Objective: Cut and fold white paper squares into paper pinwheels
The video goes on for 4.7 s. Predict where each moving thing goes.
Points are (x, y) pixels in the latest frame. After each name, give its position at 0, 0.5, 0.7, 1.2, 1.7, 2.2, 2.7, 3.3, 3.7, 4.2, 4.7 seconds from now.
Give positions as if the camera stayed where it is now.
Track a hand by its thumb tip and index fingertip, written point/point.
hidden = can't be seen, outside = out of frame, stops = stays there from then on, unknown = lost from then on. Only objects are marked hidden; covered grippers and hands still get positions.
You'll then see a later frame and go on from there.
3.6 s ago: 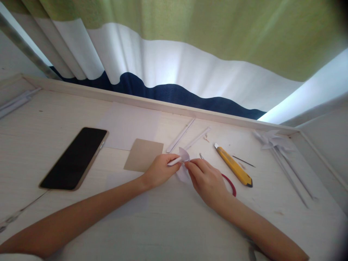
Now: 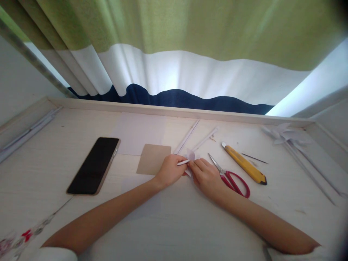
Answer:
unfinished white paper pinwheel: (190, 161) (190, 160) (190, 160) (189, 159) (190, 158) (191, 158) (191, 158) (193, 162) (195, 164) stops
small pin with white paper end: hidden hidden hidden hidden hidden hidden (196, 159) (199, 161) (202, 162) stops
left hand: (187, 165)/(190, 171) (187, 165)/(189, 170) (188, 164)/(190, 170) (189, 165)/(191, 169) (193, 159)/(194, 160) (194, 158)/(195, 158) (194, 158)/(196, 157) (195, 159)/(197, 156) (197, 164)/(201, 160) (197, 165)/(200, 161) (198, 165)/(199, 167)
right hand: (193, 169)/(188, 167) (193, 168)/(188, 168) (193, 167)/(189, 168) (192, 166)/(190, 167) (195, 165)/(193, 162) (199, 164)/(196, 158) (201, 165)/(197, 159) (208, 165)/(202, 163) (210, 162)/(204, 158) (211, 159)/(205, 156) (208, 166)/(202, 162)

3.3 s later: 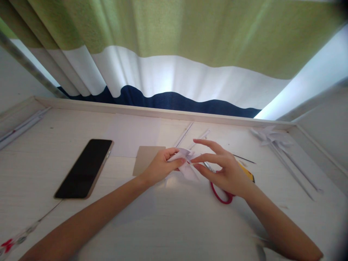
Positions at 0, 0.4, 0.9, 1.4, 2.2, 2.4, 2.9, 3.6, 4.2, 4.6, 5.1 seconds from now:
unfinished white paper pinwheel: (185, 163) (187, 165) (188, 165) (188, 166) (188, 161) (188, 160) (189, 160) (190, 160) (188, 157) (187, 156) (184, 146)
small pin with white paper end: (190, 162) (193, 163) (195, 162) (195, 163) (198, 157) (198, 156) (199, 153) (202, 150) (205, 147) (213, 140) (204, 145)
left hand: (188, 161)/(189, 157) (189, 165)/(193, 161) (189, 166)/(192, 162) (190, 166)/(191, 168) (191, 175)/(192, 166) (191, 174)/(192, 163) (190, 172)/(191, 162) (189, 171)/(193, 159) (183, 171)/(193, 155) (186, 165)/(190, 153) (180, 155)/(184, 144)
right hand: (199, 165)/(193, 164) (201, 163)/(195, 159) (202, 160)/(196, 157) (199, 167)/(193, 163) (202, 158)/(197, 154) (203, 157)/(198, 153) (205, 153)/(200, 149) (207, 151)/(203, 149) (209, 148)/(205, 146) (216, 142)/(211, 141) (206, 148)/(204, 151)

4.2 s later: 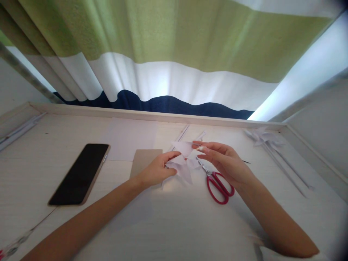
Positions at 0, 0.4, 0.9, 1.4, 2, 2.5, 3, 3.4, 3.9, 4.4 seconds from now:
unfinished white paper pinwheel: (184, 159) (183, 158) (180, 149) (182, 152) (221, 144) stops
rolled white paper stick: (198, 138) (198, 138) (198, 138) (198, 138) (198, 138) (193, 164) (201, 150) (200, 144) (192, 244) (192, 244)
small pin with white paper end: (200, 149) (206, 142) (199, 147) hidden hidden hidden hidden hidden hidden hidden
left hand: (179, 173)/(189, 157) (182, 167)/(185, 155) (176, 157)/(179, 146) (182, 165)/(185, 153) (180, 166)/(178, 154) (182, 162)/(182, 153) unknown
right hand: (203, 149)/(200, 148) (210, 143)/(205, 143) (201, 149)/(199, 152) (193, 155)/(190, 155) (240, 140)/(238, 137) (227, 131)/(227, 125) (211, 126)/(211, 118) (223, 110)/(216, 106) (203, 193)/(193, 183) (204, 189)/(196, 179)

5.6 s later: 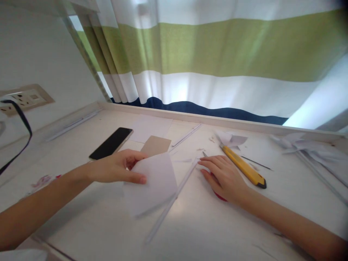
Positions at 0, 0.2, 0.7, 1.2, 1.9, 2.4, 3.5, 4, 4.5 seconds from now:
small white paper square: (152, 183) (187, 170) (210, 168) (203, 172) (201, 176) (204, 190) (205, 194) (203, 196) (202, 198)
left hand: (147, 181)/(155, 175) (176, 162)/(182, 163) (201, 162)/(204, 161) (197, 163)/(202, 169) (203, 179)/(208, 180) (209, 210)/(209, 211) (205, 195)/(207, 193) (203, 184)/(198, 189) (204, 185)/(202, 189)
right hand: (204, 172)/(198, 165) (212, 168)/(202, 159) (223, 165)/(220, 154) (219, 181)/(210, 172) (208, 188)/(204, 163) (205, 190)/(204, 184) (207, 191)/(208, 185) (206, 195)/(206, 188) (206, 204)/(204, 193)

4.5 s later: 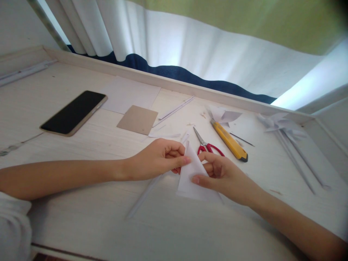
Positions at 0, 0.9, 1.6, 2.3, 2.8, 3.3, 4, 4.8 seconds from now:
small white paper square: (192, 178) (190, 190) (191, 198) (191, 199) (191, 200) (192, 200) (191, 200) (192, 215)
left hand: (193, 162)/(190, 166) (194, 159)/(186, 168) (194, 165)/(190, 172) (193, 166)/(191, 173) (193, 166)/(191, 172) (193, 164)/(190, 173) (192, 164)/(189, 173) (193, 172)/(187, 180)
right hand: (193, 181)/(192, 170) (190, 198)/(188, 186) (189, 185)/(189, 192) (188, 186)/(187, 191) (188, 188)/(187, 191) (187, 188)/(185, 191) (187, 187)/(186, 190) (188, 184)/(193, 196)

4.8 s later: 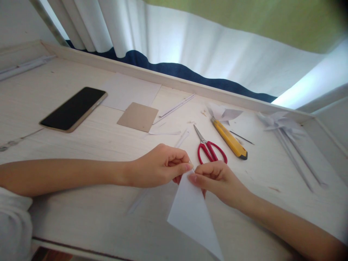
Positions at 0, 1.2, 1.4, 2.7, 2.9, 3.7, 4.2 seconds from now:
small white paper square: (192, 210) (191, 211) (190, 212) (190, 182) (189, 174) (183, 153) (184, 144)
left hand: (193, 168)/(188, 176) (198, 189)/(186, 191) (197, 192)/(185, 192) (193, 163)/(186, 168) (193, 158)/(187, 162) (187, 139)/(181, 143) (184, 131)/(178, 135)
right hand: (188, 180)/(193, 192) (202, 166)/(208, 191) (203, 164)/(209, 196) (192, 171)/(212, 204) (191, 173)/(214, 202) (190, 171)/(184, 190) (192, 164)/(190, 186)

